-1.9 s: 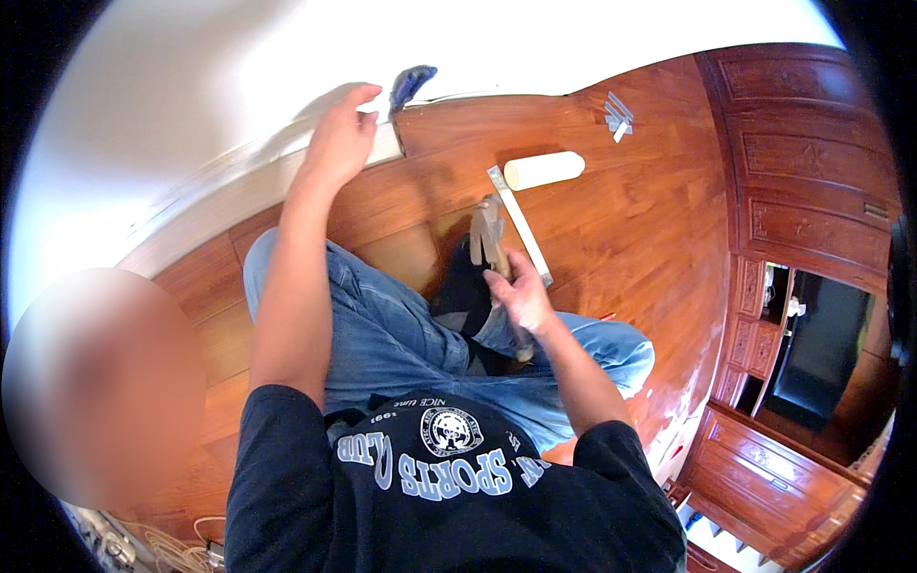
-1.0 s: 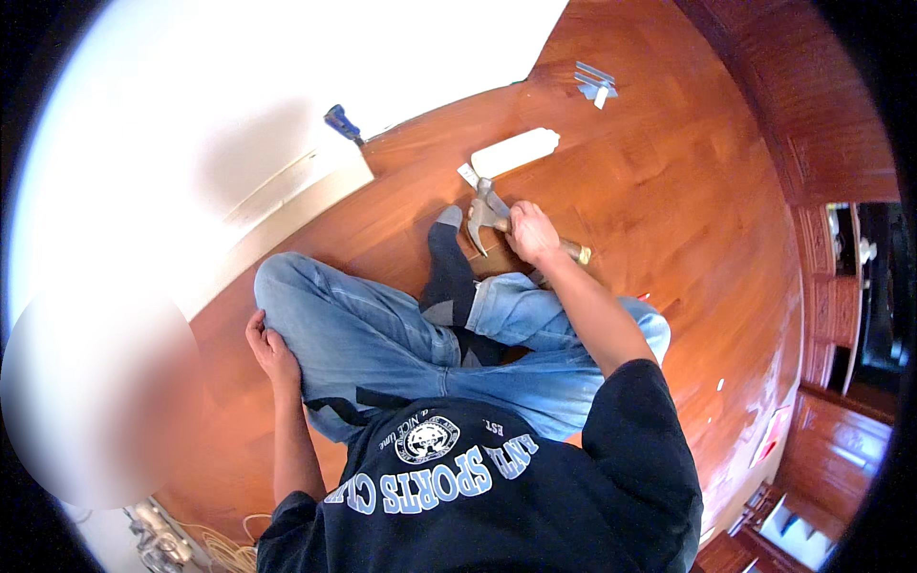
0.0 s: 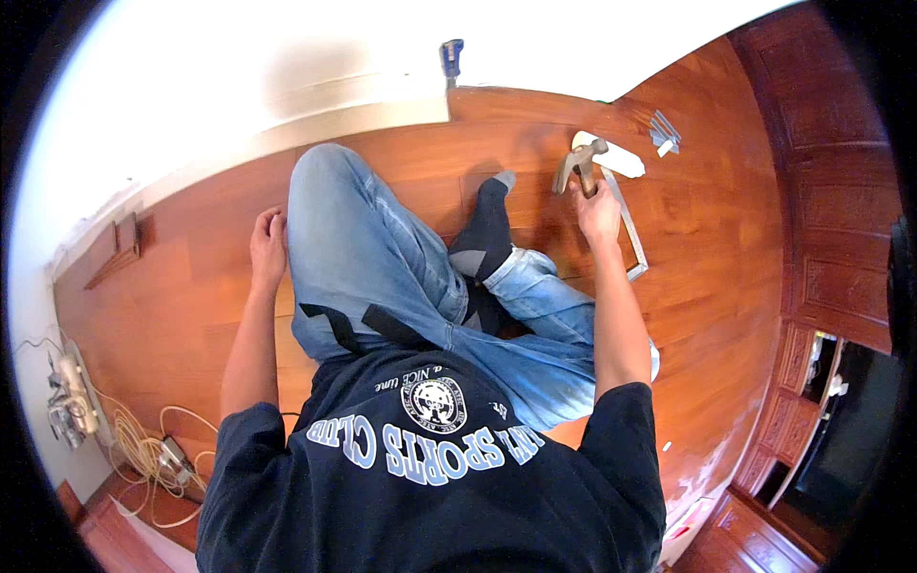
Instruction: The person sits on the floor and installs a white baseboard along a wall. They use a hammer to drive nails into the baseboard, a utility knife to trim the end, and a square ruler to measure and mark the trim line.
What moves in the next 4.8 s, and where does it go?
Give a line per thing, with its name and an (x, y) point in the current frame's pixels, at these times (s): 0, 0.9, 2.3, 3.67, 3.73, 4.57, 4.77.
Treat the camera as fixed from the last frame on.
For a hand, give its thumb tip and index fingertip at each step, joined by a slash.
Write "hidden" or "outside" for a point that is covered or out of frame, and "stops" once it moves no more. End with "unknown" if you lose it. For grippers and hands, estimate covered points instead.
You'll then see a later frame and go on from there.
claw hammer with wooden handle: (586, 178) (564, 154) hidden (489, 155) stops
blue utility knife: (451, 62) (451, 62) (472, 79) (531, 155) (532, 160) (507, 157) (498, 140)
left hand: (275, 221)/(278, 213) (258, 286)/(257, 280) (514, 115)/(509, 108) (522, 124)/(546, 137) (527, 129)/(546, 142) (503, 132)/(534, 126) (482, 121)/(511, 108)
right hand: (573, 185)/(590, 194) (550, 153)/(575, 162) (468, 76)/(479, 73) (574, 183)/(543, 181) (572, 195)/(545, 192) (519, 157)/(496, 176) (503, 143)/(491, 152)

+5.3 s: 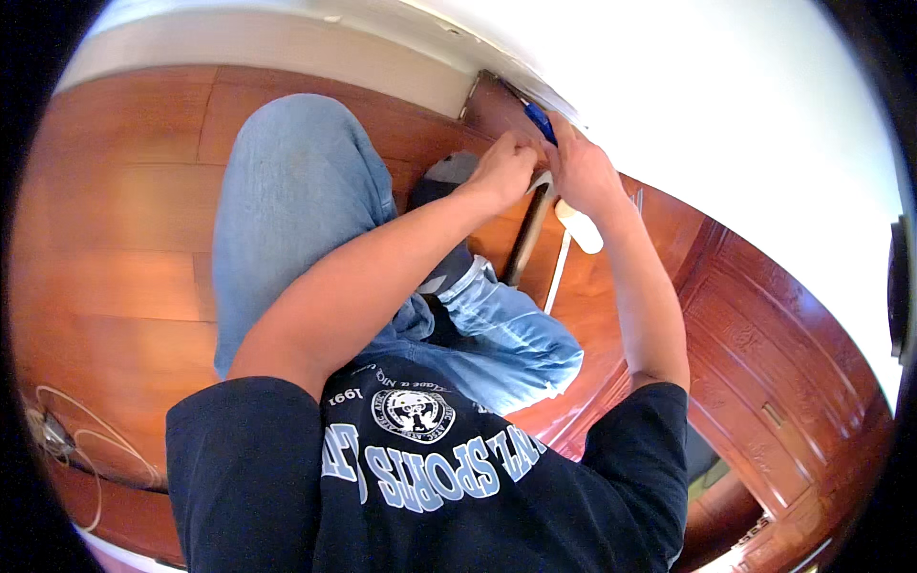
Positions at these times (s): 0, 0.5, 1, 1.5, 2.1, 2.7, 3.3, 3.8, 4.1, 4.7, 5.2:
blue utility knife: (537, 119) (536, 96) (532, 95) (533, 96) (525, 95) (527, 90) (533, 103) (530, 102) (533, 105) (572, 121) (552, 112)
left hand: (529, 149)/(529, 147) (561, 175)/(546, 164) (561, 173)/(546, 159) (556, 166)/(548, 159) (528, 101)/(531, 119) (538, 93)/(558, 108) (535, 100)/(566, 117) (538, 109)/(557, 120) (543, 110)/(559, 128) (541, 98)/(563, 126) (634, 178)/(630, 167)
right hand: (549, 143)/(556, 117) (544, 114)/(556, 95) (544, 113)/(559, 103) (543, 119)/(563, 112) (548, 116)/(556, 111) (552, 114)/(562, 106) (558, 128)/(567, 118) (552, 122)/(558, 114) (556, 134)/(563, 122) (592, 222)/(612, 211) (523, 223)/(548, 216)

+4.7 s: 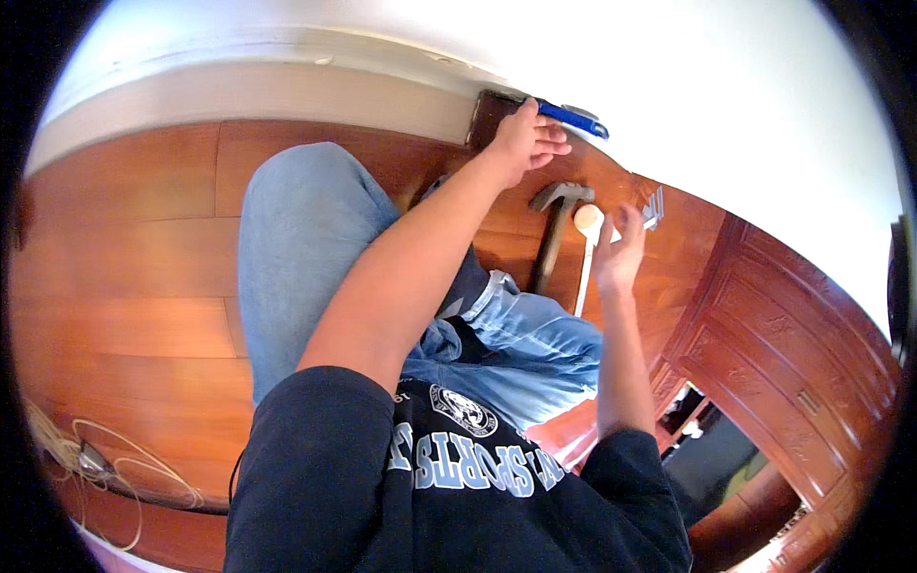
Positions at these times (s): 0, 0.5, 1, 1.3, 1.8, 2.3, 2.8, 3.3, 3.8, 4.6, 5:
claw hammer with wooden handle: (553, 233) (549, 216) (490, 200) (471, 148) (459, 119) (467, 122) (454, 134) (448, 120) (458, 115) stops
blue utility knife: (565, 117) (542, 112) (515, 106) (534, 113) (548, 112) (549, 116) (551, 119) stops
left hand: (529, 99)/(557, 124) (632, 166)/(626, 155) (560, 111)/(557, 103) (571, 121)/(565, 111) (580, 121)/(579, 111) (584, 125)/(583, 115) (582, 125)/(583, 115) (584, 125)/(584, 115) stops
right hand: (602, 216)/(621, 202) (535, 227)/(559, 216) (487, 230)/(501, 216) (455, 170)/(467, 169) (447, 147)/(462, 140) (443, 144)/(461, 135) (440, 163)/(458, 153) (437, 146)/(454, 136) stops

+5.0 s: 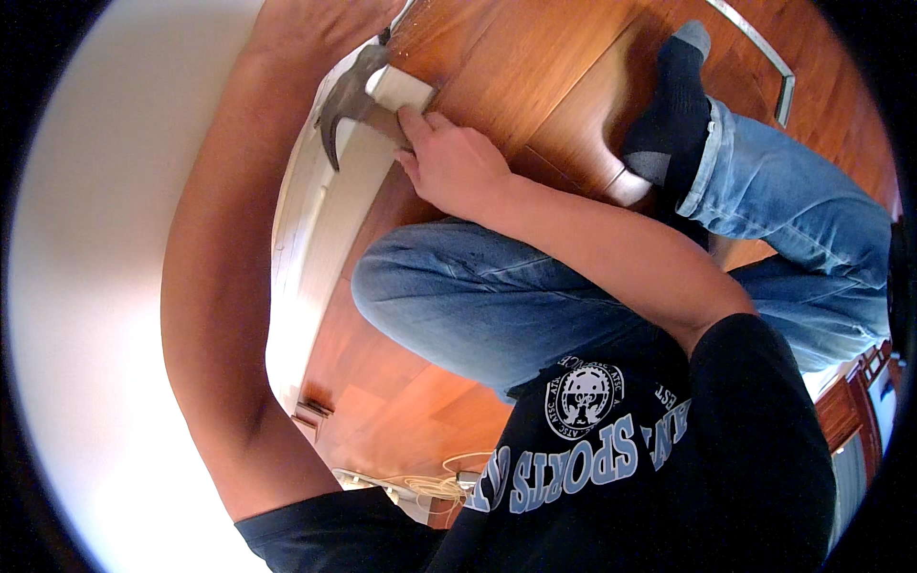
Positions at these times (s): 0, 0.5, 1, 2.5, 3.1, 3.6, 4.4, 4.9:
claw hammer with wooden handle: (385, 123) (387, 118) (377, 129) (388, 143) (387, 152) (398, 129) (413, 127) (523, 137)
left hand: outside outside outside (388, 9)/(355, 16) (383, 12)/(357, 18) (386, 11)/(361, 13) (393, 15)/(371, 18) (357, 44)/(350, 45)
right hand: (404, 157)/(410, 120) (403, 155)/(409, 121) (399, 157)/(404, 121) (411, 166)/(412, 128) (413, 170)/(414, 132) (415, 161)/(418, 123) (432, 161)/(436, 119) (532, 172)/(538, 121)

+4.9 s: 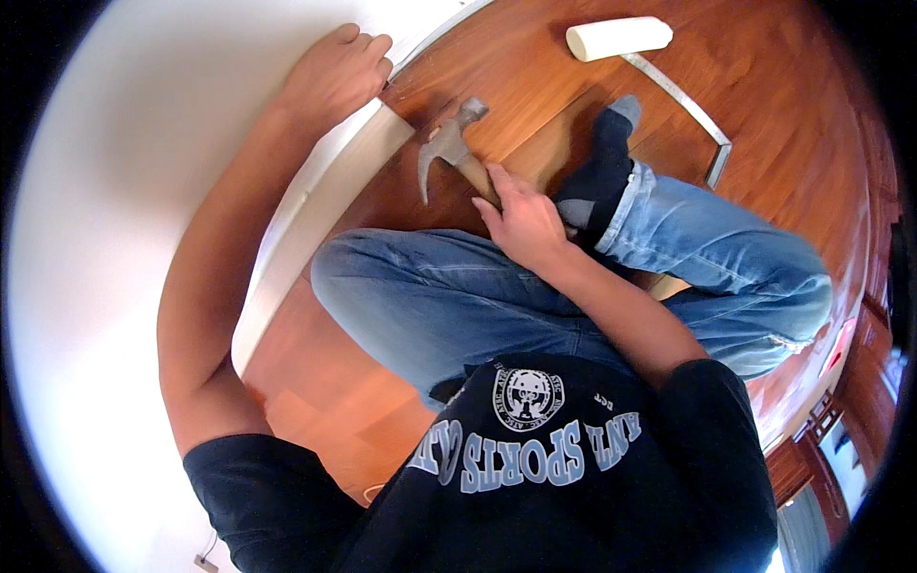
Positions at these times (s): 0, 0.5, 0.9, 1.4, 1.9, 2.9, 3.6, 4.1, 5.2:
claw hammer with wooden handle: (477, 175) (451, 198) (609, 266) (743, 321) (755, 297) (677, 350) (636, 410) (314, 408) (287, 231)
blue utility knife: (384, 83) (346, 77) stops
metal L-shaped square ruler: (685, 100) (685, 100) (685, 100) (705, 124) (762, 69) (384, 166) (391, 133) (381, 140) (375, 150)
left hand: (371, 75)/(366, 74) (328, 97)/(332, 64) (436, 188)/(432, 169) (681, 124)/(687, 96) (716, 110)/(691, 100) (413, 169)/(422, 155) (422, 138)/(428, 131) (416, 143)/(423, 141) (414, 156)/(421, 154)
right hand: (479, 203)/(492, 164) (460, 224)/(467, 183) (599, 298)/(606, 243) (715, 322)/(737, 294) (750, 295)/(758, 269) (642, 371)/(647, 334) (603, 422)/(605, 383) (375, 456)/(337, 367) (268, 232)/(264, 211)

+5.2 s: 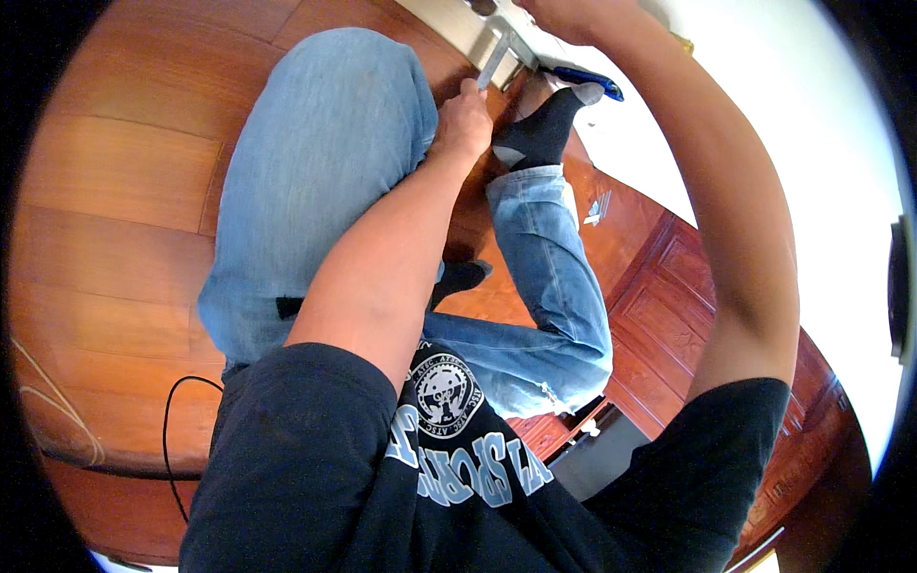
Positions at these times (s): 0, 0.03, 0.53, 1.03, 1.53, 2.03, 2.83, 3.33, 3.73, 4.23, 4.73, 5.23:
claw hammer with wooden handle: (494, 4) (495, 5) (510, 13) outside (521, 5) (529, 14) outside (526, 8) (521, 3) outside (513, 1) (522, 6)
right hand: outside outside (537, 13)/(536, 9) (534, 7)/outside (537, 19)/(530, 2) (541, 20)/(539, 7) (534, 10)/outside (537, 13)/outside (542, 17)/(540, 6) (531, 12)/outside (539, 17)/(532, 2) (547, 18)/(543, 11)

